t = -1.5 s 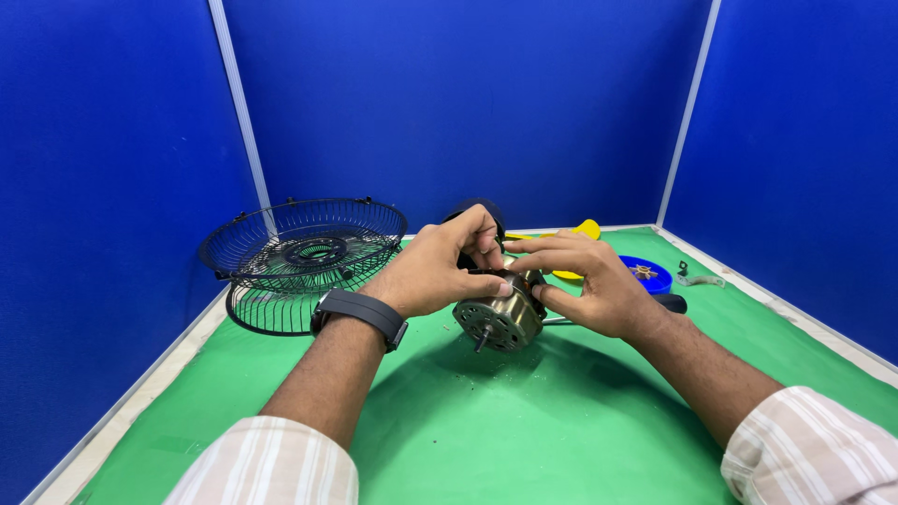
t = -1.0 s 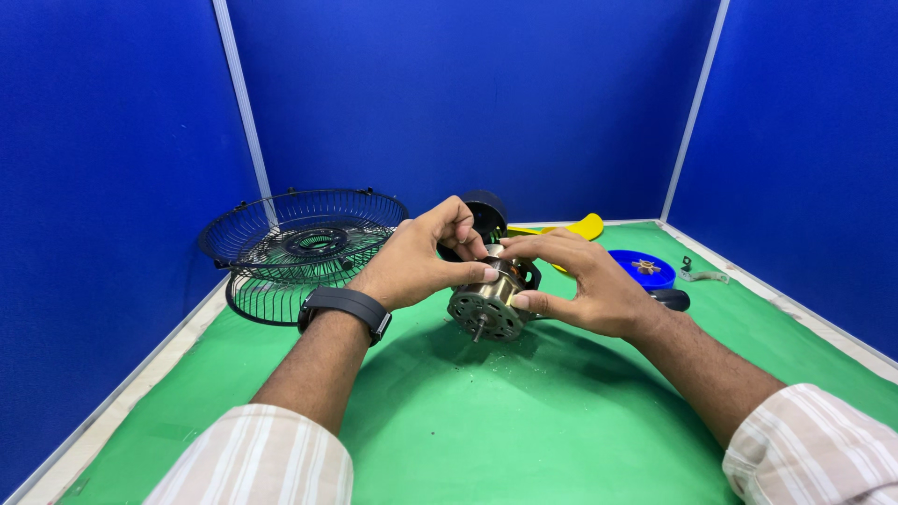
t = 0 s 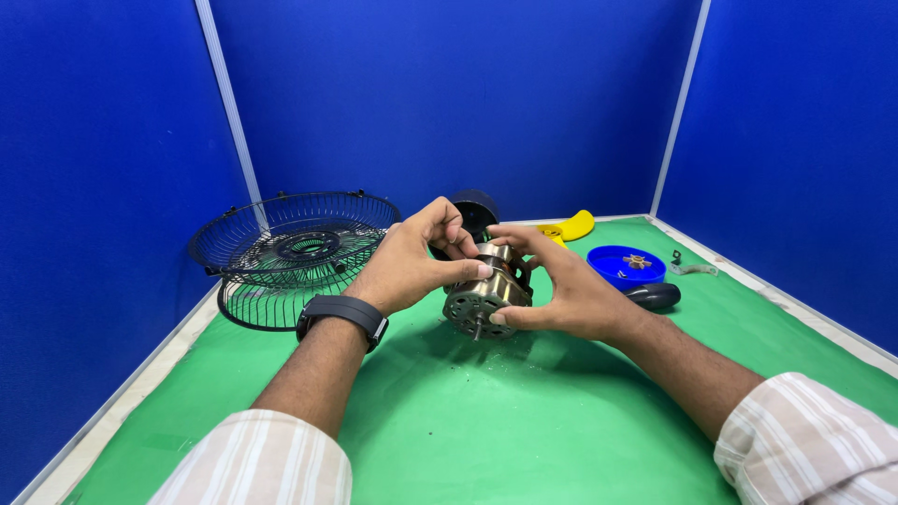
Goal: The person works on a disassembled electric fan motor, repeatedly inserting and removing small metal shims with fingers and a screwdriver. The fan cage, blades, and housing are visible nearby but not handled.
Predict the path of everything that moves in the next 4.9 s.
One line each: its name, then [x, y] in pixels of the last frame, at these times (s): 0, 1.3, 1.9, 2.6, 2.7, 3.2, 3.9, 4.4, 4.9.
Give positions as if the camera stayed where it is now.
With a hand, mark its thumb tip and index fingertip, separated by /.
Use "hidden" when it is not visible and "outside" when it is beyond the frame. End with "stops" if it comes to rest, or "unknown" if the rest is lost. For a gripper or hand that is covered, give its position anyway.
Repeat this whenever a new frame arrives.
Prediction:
metal fan motor: [487, 292] [482, 296] [479, 293] [482, 295] [480, 295] [482, 294] [478, 277] [451, 260] [454, 258]
black-handled screwdriver: [645, 297] [645, 297] [645, 297] [645, 297] [645, 297] [645, 297] [645, 297] [579, 280] [551, 249]
left hand: [481, 272]/[449, 242] [485, 267]/[439, 254] [476, 268]/[466, 254] [480, 267]/[472, 253] [480, 267]/[471, 252] [482, 267]/[471, 255] [488, 304]/[453, 249] [478, 278]/[433, 227] [489, 271]/[434, 232]
right hand: [497, 323]/[487, 241] [496, 320]/[479, 250] [490, 316]/[484, 255] [492, 319]/[474, 250] [491, 318]/[476, 247] [492, 317]/[480, 252] [527, 287]/[521, 229] [586, 294]/[588, 283] [560, 262]/[556, 249]

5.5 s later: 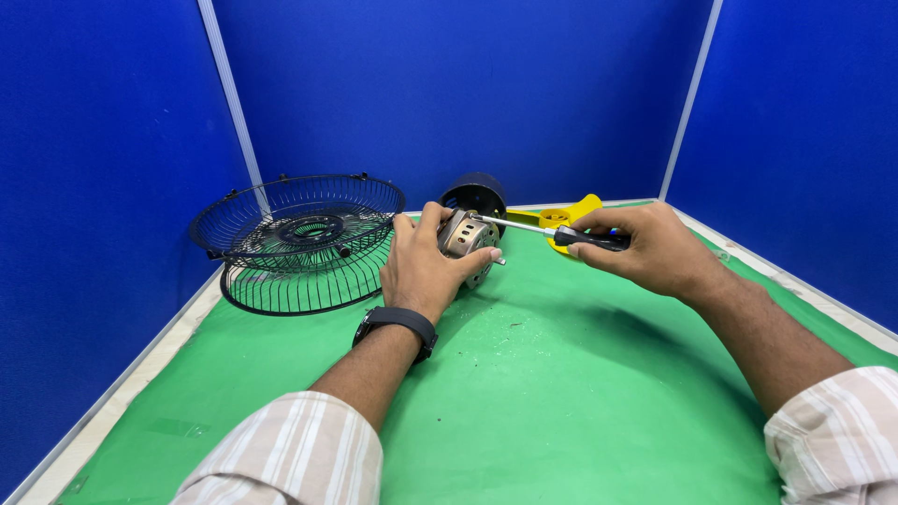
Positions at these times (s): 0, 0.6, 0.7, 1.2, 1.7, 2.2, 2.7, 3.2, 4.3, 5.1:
left hand: [502, 259]/[450, 219] [487, 261]/[449, 214] stops
right hand: [573, 253]/[568, 233] [576, 274]/[575, 251] [578, 272]/[579, 251] [566, 265]/[572, 262] [575, 259]/[573, 241] [579, 261]/[582, 241] [574, 267]/[585, 247] [579, 251]/[573, 238] [584, 257]/[586, 240] [583, 248]/[582, 242]

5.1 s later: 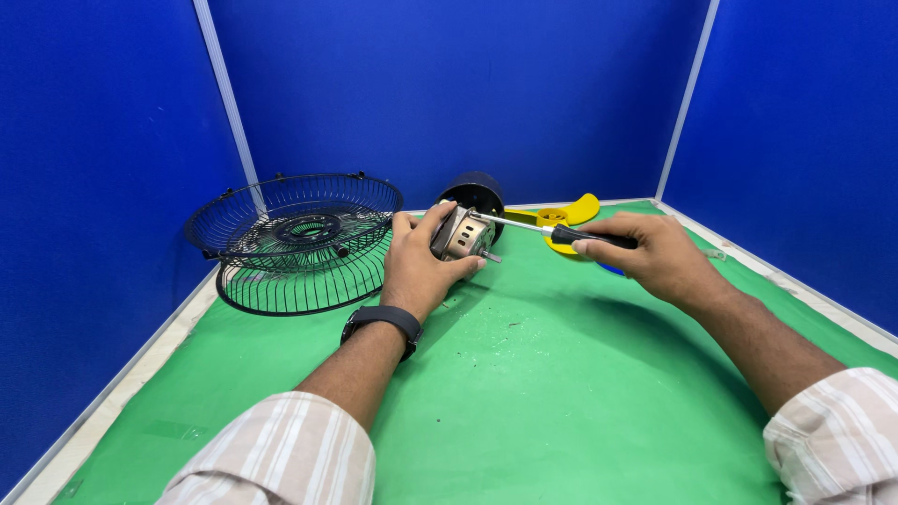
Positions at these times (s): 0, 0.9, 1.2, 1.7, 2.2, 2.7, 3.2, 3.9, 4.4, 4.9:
black-handled screwdriver: [561, 234] [553, 244] [554, 252] [551, 246] [562, 262] [568, 248] [581, 259] [589, 271] [589, 288] [585, 299]
left hand: [481, 267]/[450, 206] [479, 269]/[450, 204] [479, 271]/[453, 203] [475, 268]/[450, 215] [475, 272]/[455, 213] [476, 270]/[452, 215] [474, 272]/[453, 214] [477, 265]/[432, 201] [479, 278]/[431, 196] [480, 271]/[444, 201]
right hand: [581, 249]/[579, 242] [563, 257]/[570, 267] [558, 269]/[562, 256] [552, 268]/[556, 258] [555, 262]/[554, 279] [554, 264]/[558, 255] [558, 253]/[557, 283] [591, 293]/[575, 254] [594, 283]/[597, 269] [635, 258]/[650, 253]

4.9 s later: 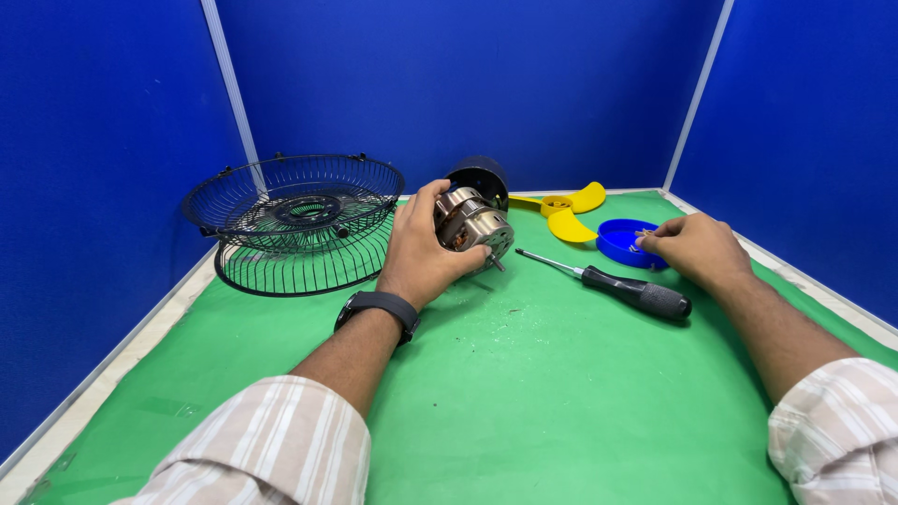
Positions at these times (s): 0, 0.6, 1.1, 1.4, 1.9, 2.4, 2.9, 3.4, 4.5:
metal fan motor: [471, 226] [468, 229] [472, 227] [473, 235] [474, 235] [472, 235] [479, 240] [476, 240] [473, 251]
long silver screw: hidden hidden hidden hidden hidden [615, 196] [504, 230] [496, 226] [487, 244]
left hand: [483, 257]/[448, 184] [476, 245]/[444, 188] [482, 252]/[439, 194] [483, 249]/[447, 186] [486, 253]/[449, 212] [500, 249]/[442, 206] [520, 265]/[470, 197] [506, 261]/[474, 195] [486, 252]/[472, 224]
right hand: [639, 248]/[656, 242] [635, 252]/[657, 245] [632, 254]/[653, 248] [631, 253]/[655, 250] [634, 257]/[661, 247] [608, 208]/[620, 216] [506, 228]/[513, 223] [500, 228]/[501, 218] [495, 253]/[487, 238]

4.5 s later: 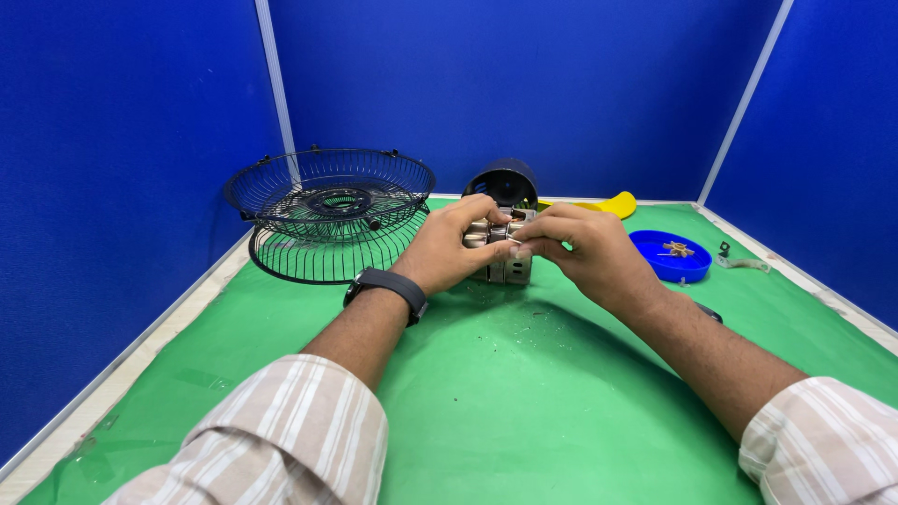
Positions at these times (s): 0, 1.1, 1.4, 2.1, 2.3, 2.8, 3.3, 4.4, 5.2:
metal fan motor: [500, 247] [502, 242] [502, 233] [512, 218] [514, 226] [518, 233] [518, 234] [518, 237] [492, 224]
long silver screw: [515, 241] [524, 291] [524, 291] [524, 291] [524, 291] [524, 291] [524, 291] [524, 291] [512, 295]
left hand: [513, 250]/[500, 220] [517, 257]/[503, 209] [499, 221]/[500, 194] [528, 251]/[485, 193] [527, 243]/[487, 198] [494, 222]/[491, 214] [499, 226]/[498, 186] [532, 280]/[505, 222] [511, 254]/[480, 208]
right hand: [522, 250]/[516, 235] [522, 237]/[516, 208] [518, 266]/[519, 188] [529, 246]/[550, 205] [530, 245]/[555, 231] [510, 252]/[529, 207] [511, 254]/[530, 205] [513, 240]/[529, 211] [515, 306]/[514, 292]

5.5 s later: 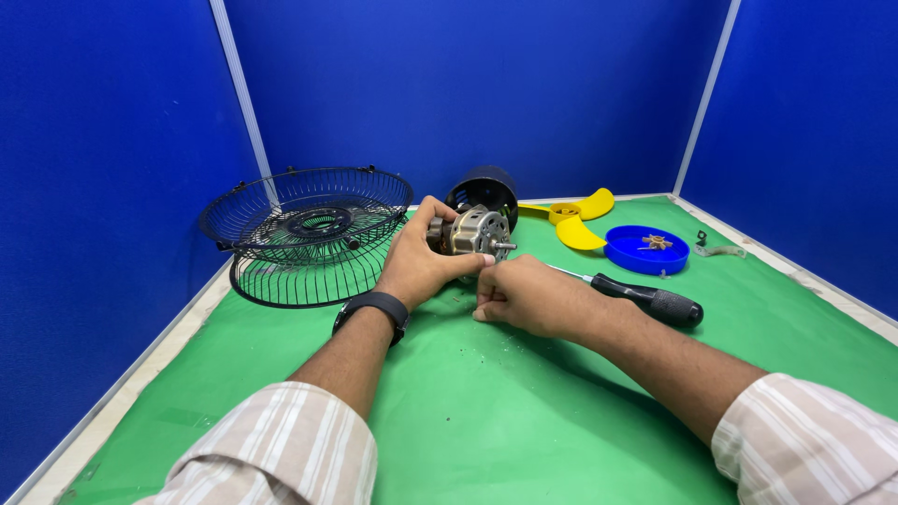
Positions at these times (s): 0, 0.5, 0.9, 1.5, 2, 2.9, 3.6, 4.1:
metal fan motor: [471, 238] [474, 251] [483, 265] [485, 269] [490, 271] [496, 270] [498, 273] [492, 281]
long silver screw: [496, 270] [503, 198] [481, 229] [486, 239] hidden hidden [497, 243] [496, 250]
left hand: [486, 262]/[456, 223] [475, 258]/[443, 209] [480, 269]/[472, 231] [484, 278]/[472, 234] [489, 284]/[478, 234] [520, 284]/[492, 207] [517, 279]/[498, 210] [488, 246]/[504, 231]
right hand: [477, 318]/[489, 310] [506, 207]/[491, 188] [494, 232]/[485, 219] [496, 251]/[496, 241] [499, 251]/[500, 227] [506, 250]/[502, 235] [509, 250]/[512, 241] [505, 267]/[519, 262]

